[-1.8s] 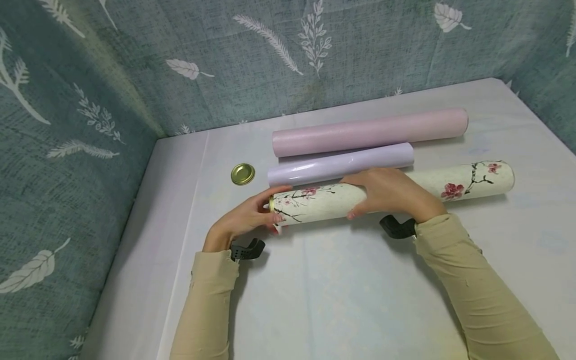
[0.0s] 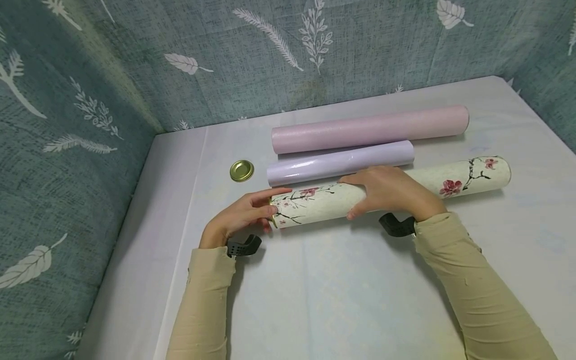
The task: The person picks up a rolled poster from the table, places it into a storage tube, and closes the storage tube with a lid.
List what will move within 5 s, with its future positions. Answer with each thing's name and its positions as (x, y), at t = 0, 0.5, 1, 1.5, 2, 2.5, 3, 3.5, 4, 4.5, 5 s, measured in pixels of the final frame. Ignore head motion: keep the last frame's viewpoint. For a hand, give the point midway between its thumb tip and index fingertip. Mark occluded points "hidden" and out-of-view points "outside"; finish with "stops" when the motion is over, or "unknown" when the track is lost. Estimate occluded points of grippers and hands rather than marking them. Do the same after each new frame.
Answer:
pink storage tube: (370, 130) (370, 130) (370, 130) (370, 130) (370, 130) (370, 130) (370, 130) (372, 132) (375, 133) (385, 124) (390, 132)
rolled lavender poster: (341, 163) (341, 163) (341, 163) (341, 163) (341, 163) (341, 163) (339, 166) (338, 168) (332, 168) (333, 166) (316, 167)
left hand: (276, 201) (277, 200) (273, 201) (271, 199) (258, 181) (267, 176) (266, 182) (261, 182) (256, 173) (255, 171) (237, 165)
right hand: (335, 199) (336, 197) (333, 199) (334, 199) (333, 187) (345, 146) (345, 119) (346, 127) (355, 136) (365, 126) (378, 134)

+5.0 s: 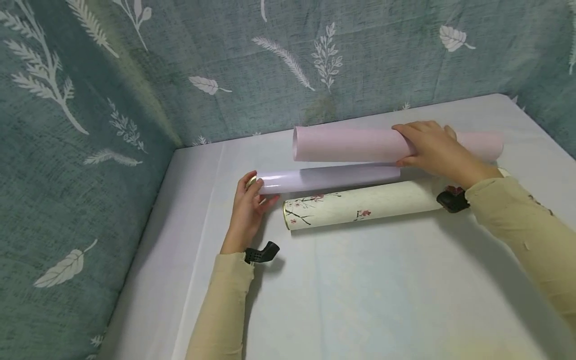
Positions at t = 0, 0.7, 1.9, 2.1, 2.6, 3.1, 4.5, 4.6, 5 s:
pink storage tube: (398, 145) (401, 156) (399, 159) (400, 159) (400, 159) hidden (400, 157) stops
rolled lavender poster: (328, 178) (305, 180) (296, 180) (292, 179) (288, 181) (280, 182) (231, 180) (227, 180) (224, 179)
left hand: (252, 176) (234, 175) (244, 177) (242, 176) (252, 179) (243, 178) (203, 182) (199, 183) (189, 186)
right hand: (385, 147) (385, 157) stops

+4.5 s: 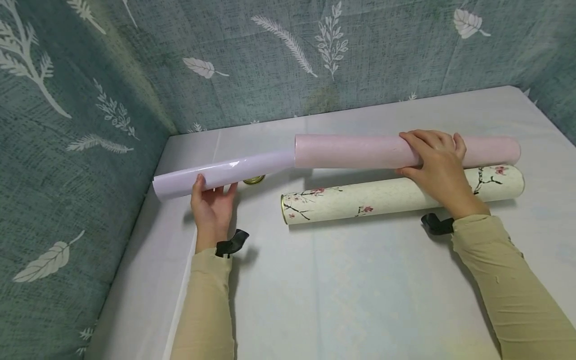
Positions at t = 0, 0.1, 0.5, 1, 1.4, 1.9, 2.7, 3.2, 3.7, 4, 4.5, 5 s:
rolled lavender poster: (227, 172) (223, 172) (219, 171) (222, 171) (226, 172) (228, 172) (231, 171) (232, 170) (238, 167) (243, 165) (248, 165) (252, 164)
left hand: (198, 173) (193, 174) (183, 177) (183, 178) (187, 177) (190, 176) (194, 172) (183, 174) (186, 174) stops

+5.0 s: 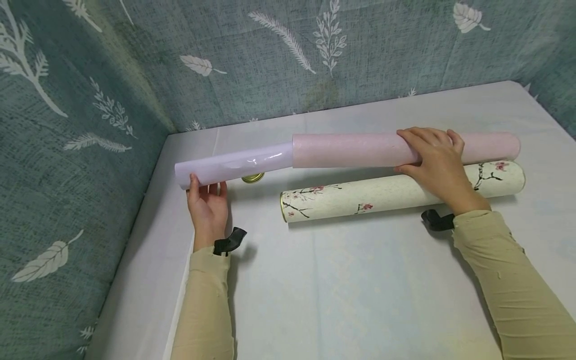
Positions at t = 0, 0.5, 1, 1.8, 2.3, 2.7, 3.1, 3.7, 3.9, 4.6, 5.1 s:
rolled lavender poster: (250, 162) (253, 161) (255, 160) (259, 160) (263, 160) (265, 160) (267, 160) (272, 160) (274, 159) (278, 158) (282, 158)
left hand: (186, 173) (188, 172) (187, 173) (191, 171) (194, 170) (196, 170) (199, 171) (202, 170) (204, 169) (208, 168) (212, 168)

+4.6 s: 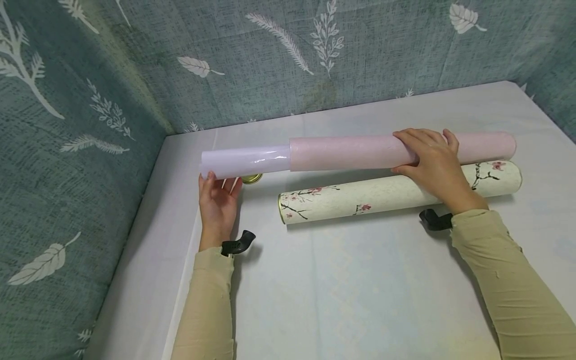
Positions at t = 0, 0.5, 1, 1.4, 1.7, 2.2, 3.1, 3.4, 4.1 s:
rolled lavender poster: (276, 159) (280, 159) (283, 158) (285, 158) (288, 158) (292, 158) (295, 158) (299, 157) (304, 157)
left hand: (206, 169) (210, 169) (210, 169) (213, 168) (215, 168) (220, 167) (223, 166) (227, 166) (231, 166)

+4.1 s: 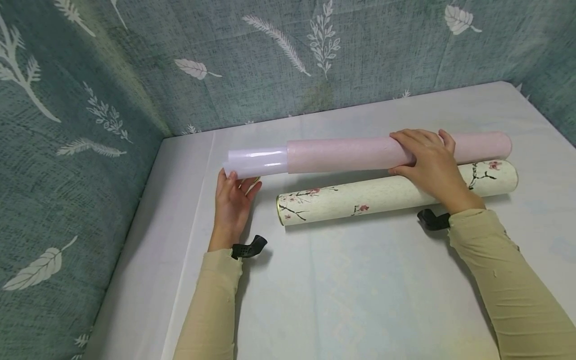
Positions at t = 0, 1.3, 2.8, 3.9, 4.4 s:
rolled lavender poster: (301, 158) (310, 159) (323, 158) (331, 158) (332, 159)
left hand: (229, 168) (236, 167) (249, 166) (255, 168) (257, 168)

